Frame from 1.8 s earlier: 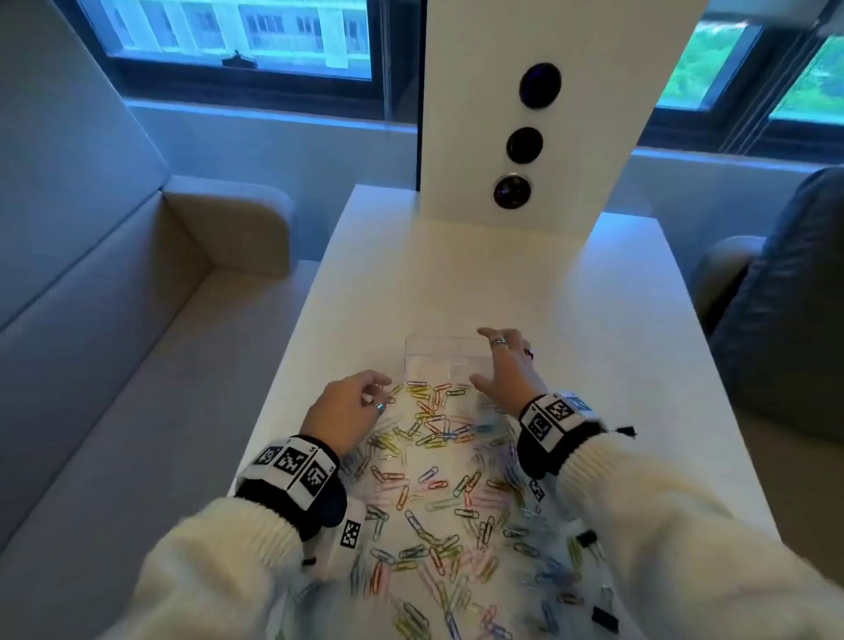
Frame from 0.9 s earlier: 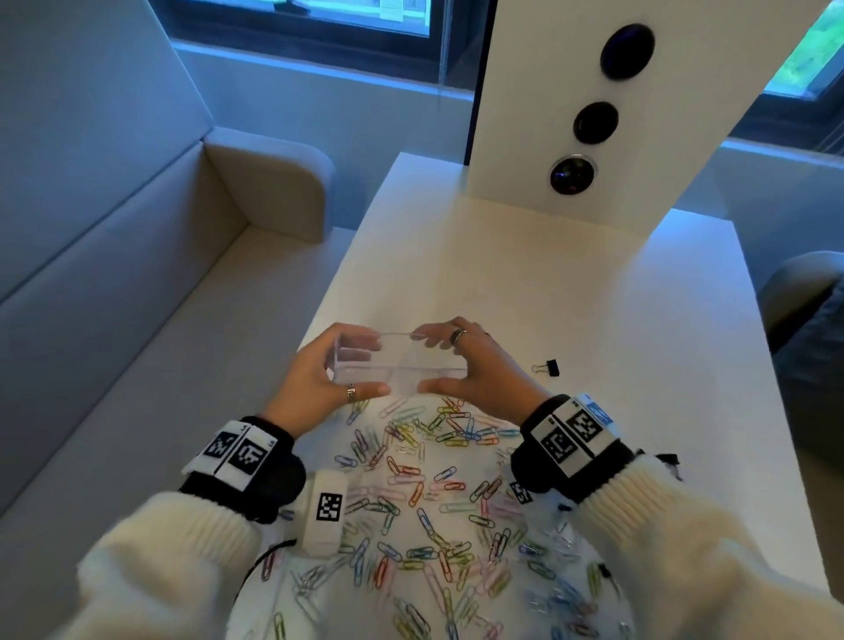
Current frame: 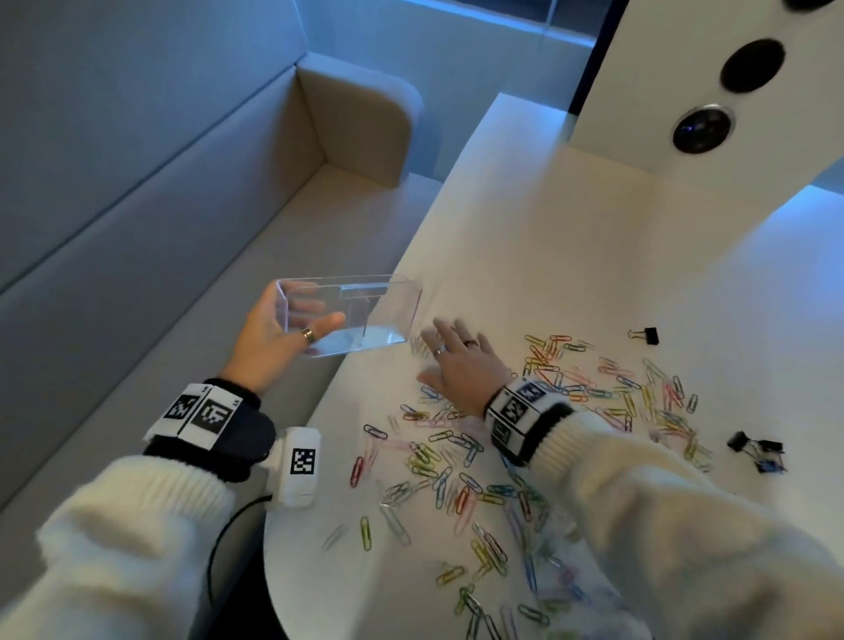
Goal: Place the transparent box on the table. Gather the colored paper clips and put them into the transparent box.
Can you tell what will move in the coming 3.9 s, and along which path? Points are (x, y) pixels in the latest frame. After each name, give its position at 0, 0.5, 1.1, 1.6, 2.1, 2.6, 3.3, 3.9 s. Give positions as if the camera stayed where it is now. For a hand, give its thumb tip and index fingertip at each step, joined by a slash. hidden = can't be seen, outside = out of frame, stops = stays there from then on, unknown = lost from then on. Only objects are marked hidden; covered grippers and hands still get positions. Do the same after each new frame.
transparent plastic box: (350, 314) (331, 315) (335, 334) (327, 336) (371, 323) (467, 307) (492, 324) (492, 324)
pile of colored paper clips: (508, 442) (530, 439) (537, 431) (535, 439) (534, 450) (539, 468) (526, 467) (558, 478)
left hand: (339, 314)/(320, 285) (322, 316)/(297, 287) (329, 339)/(304, 307) (327, 346)/(298, 317) (367, 336)/(342, 307) (458, 321)/(441, 289) (434, 358)/(403, 339) (562, 408)/(553, 366)
right hand: (420, 371)/(424, 329) (384, 472)/(387, 415) (385, 527)/(380, 480) (400, 444)/(404, 429) (469, 459)/(453, 404) (539, 389)/(546, 353) (616, 390)/(646, 364) (651, 394)/(674, 372)

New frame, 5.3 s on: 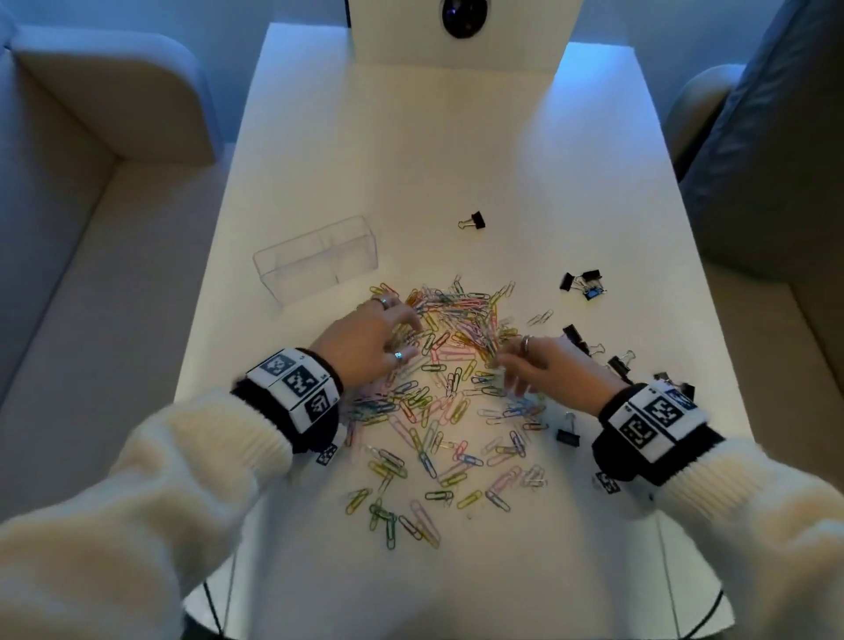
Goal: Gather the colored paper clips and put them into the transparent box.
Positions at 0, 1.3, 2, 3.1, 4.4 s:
pile of colored paper clips: (442, 383) (440, 380) (432, 362) (434, 353) (412, 374)
left hand: (421, 351)/(423, 331) (445, 537)/(380, 417) (473, 468)/(421, 407) (458, 427)/(395, 370) (334, 280)/(281, 202)
right hand: (496, 363)/(489, 370) (490, 498)/(489, 421) (500, 471)/(510, 405) (442, 442)/(458, 369) (411, 349)/(431, 282)

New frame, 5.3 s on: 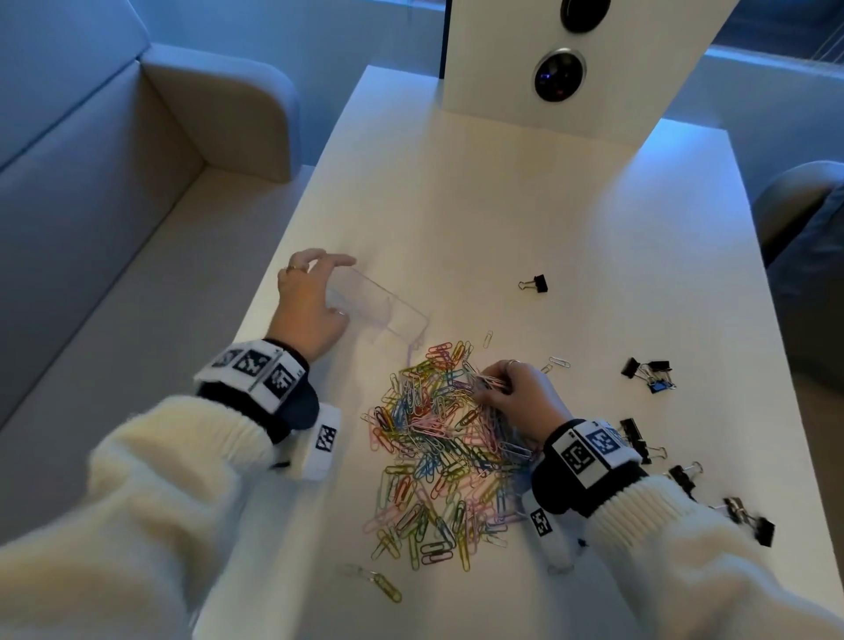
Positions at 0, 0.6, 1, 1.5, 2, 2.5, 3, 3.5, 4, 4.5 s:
transparent plastic box: (373, 309) (372, 317) (389, 298) (393, 313) (386, 317) (385, 315) (377, 315) (296, 276) (323, 301) (365, 308)
small bunch of pastel paper clips: (488, 381) (498, 372) (497, 358) (430, 260) hidden hidden hidden (329, 288) (347, 312) (387, 319)
left hand: (336, 311)/(354, 262) (352, 333)/(352, 290) (347, 297)/(368, 282) (370, 344)/(376, 285) (369, 342)/(376, 285) (364, 347)/(374, 290) (359, 344)/(365, 289) (283, 320)/(269, 260) (305, 344)/(295, 288) (350, 345)/(343, 292)
right hand: (471, 392)/(478, 381) (479, 384)/(485, 373) (478, 366)/(480, 355) (415, 267)/(417, 252) (403, 305)/(402, 280) (417, 319)/(404, 318) (395, 330)/(401, 323) (302, 457)/(293, 397) (433, 352)/(447, 318) (412, 400)/(426, 339)

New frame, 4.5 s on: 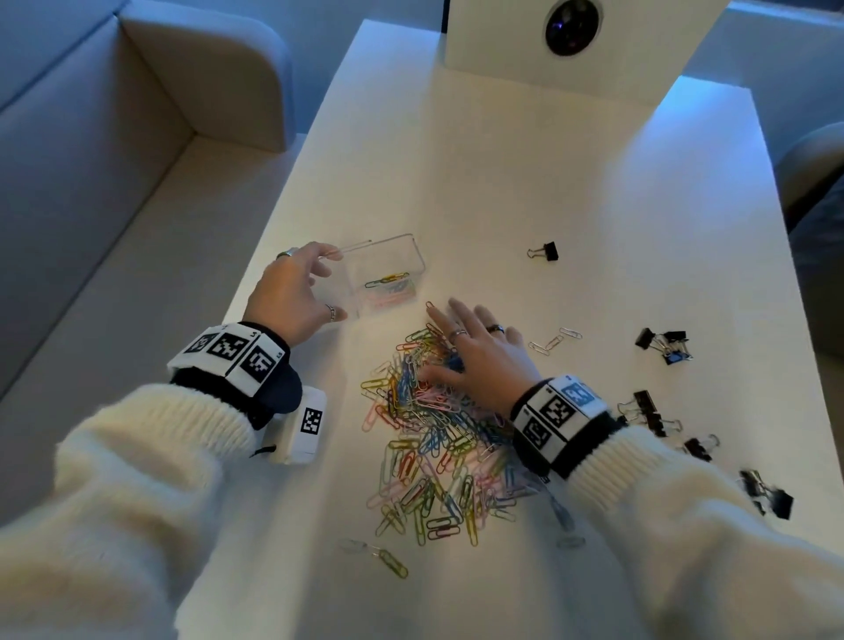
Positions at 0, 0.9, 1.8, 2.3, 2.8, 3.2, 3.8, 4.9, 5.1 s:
transparent plastic box: (365, 276) (393, 286) (392, 304) stops
pile of colored paper clips: (446, 429) (441, 437) (452, 439) (452, 439) (452, 439) (452, 439) (452, 439) (462, 418) (450, 415)
small bunch of pastel paper clips: (389, 288) (418, 299) (419, 318) hidden hidden hidden hidden hidden hidden
small bunch of colored paper clips: hidden (454, 391) (417, 278) (415, 314) (410, 319) (423, 315) stops
left hand: (350, 316)/(341, 258) (378, 324)/(373, 268) (380, 341)/(379, 282) (380, 342)/(379, 283) (380, 341)/(380, 285) (381, 342)/(381, 284) (364, 391)/(354, 327) (531, 535)/(488, 450) (621, 498)/(614, 421)
right hand: (417, 372)/(431, 309) (433, 430)/(437, 378) (410, 284)/(404, 271) (398, 330)/(401, 291) (422, 316)/(421, 326) (522, 303)/(543, 278) (561, 439)/(565, 464) (603, 506)/(611, 437) (624, 497)/(619, 438)

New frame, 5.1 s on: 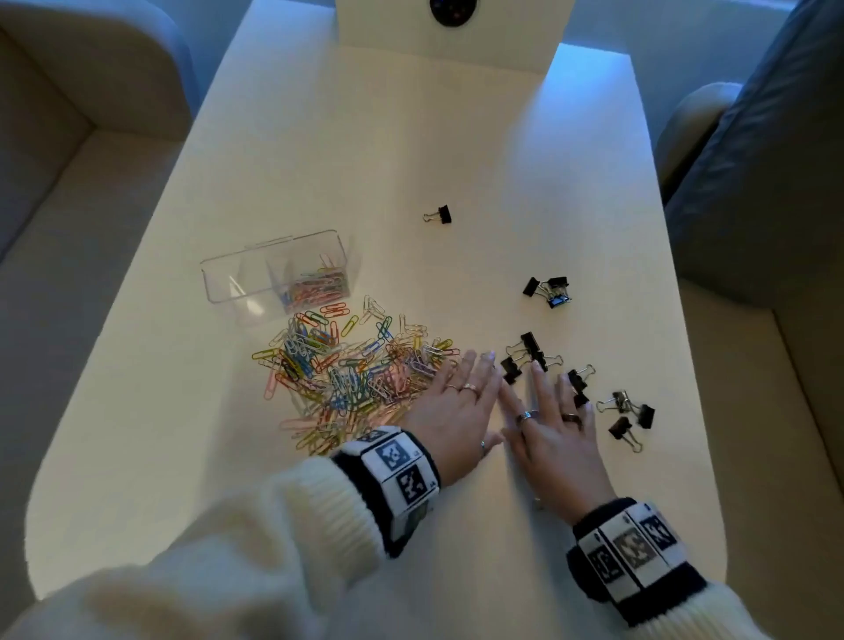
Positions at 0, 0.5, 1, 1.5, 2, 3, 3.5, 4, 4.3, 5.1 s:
pile of colored paper clips: (353, 376) (358, 378) (357, 377) (364, 378) (359, 393) (358, 403) (358, 405) (348, 395) stops
handful of colored paper clips: hidden hidden hidden hidden hidden (358, 370) (355, 359) (300, 244) (312, 260) (302, 275)
group of black binder clips: (575, 387) (584, 396) (590, 398) (586, 383) stops
left hand: (501, 426)/(495, 360) (460, 444)/(469, 385) (465, 455)/(478, 400) (377, 435)/(335, 380) (352, 371)/(306, 323) (351, 391)/(348, 341) (336, 364)/(352, 345) (287, 249)/(304, 232) (286, 270)/(298, 231) (271, 299)/(270, 233)
right hand: (506, 426)/(503, 376) (539, 458)/(555, 387) (528, 487)/(546, 407) (421, 428)/(462, 368) (370, 363)/(388, 321) (369, 383)/(366, 365) (374, 360)/(361, 358) (312, 236)/(305, 231) (314, 241)/(306, 235) (315, 292)/(312, 280)

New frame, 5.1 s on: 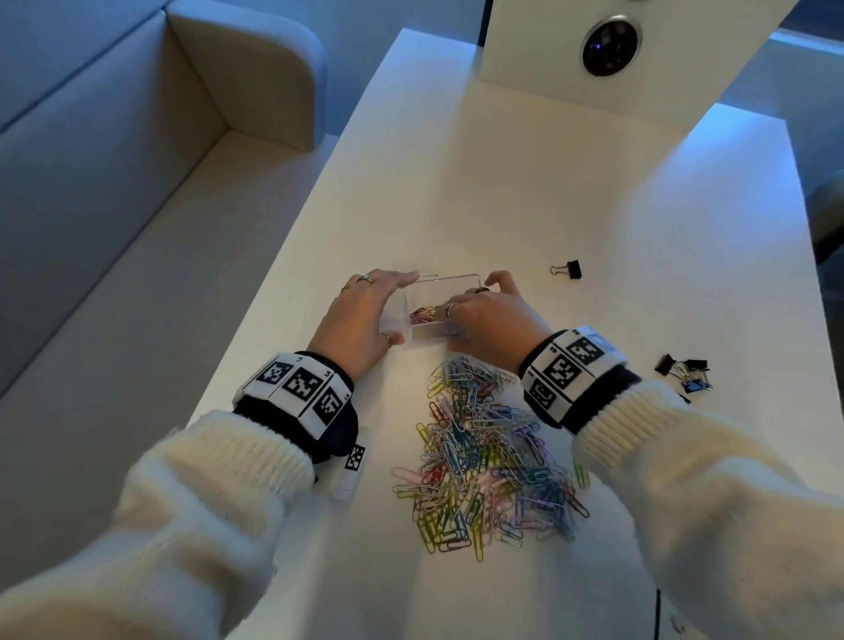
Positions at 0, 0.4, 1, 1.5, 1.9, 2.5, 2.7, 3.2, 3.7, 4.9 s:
handful of colored paper clips: (431, 314) (434, 316) (446, 318) (449, 318) (451, 319) (426, 322) (438, 314) stops
left hand: (402, 336)/(414, 271) (403, 337)/(415, 270) (437, 334)/(444, 285) (415, 332)/(437, 312) (416, 324)/(435, 325) (415, 325)/(412, 264) (415, 321)/(407, 256) (437, 323)/(407, 238) (474, 448)/(456, 386) (404, 319)/(419, 257)
right hand: (445, 336)/(440, 322) (449, 316)/(446, 315) (469, 328)/(460, 305) (464, 315)/(459, 314) (479, 310)/(464, 313) (439, 304)/(437, 311) (479, 286)/(472, 282) (482, 423)/(467, 389) (507, 459)/(517, 424) (485, 359)/(480, 349)

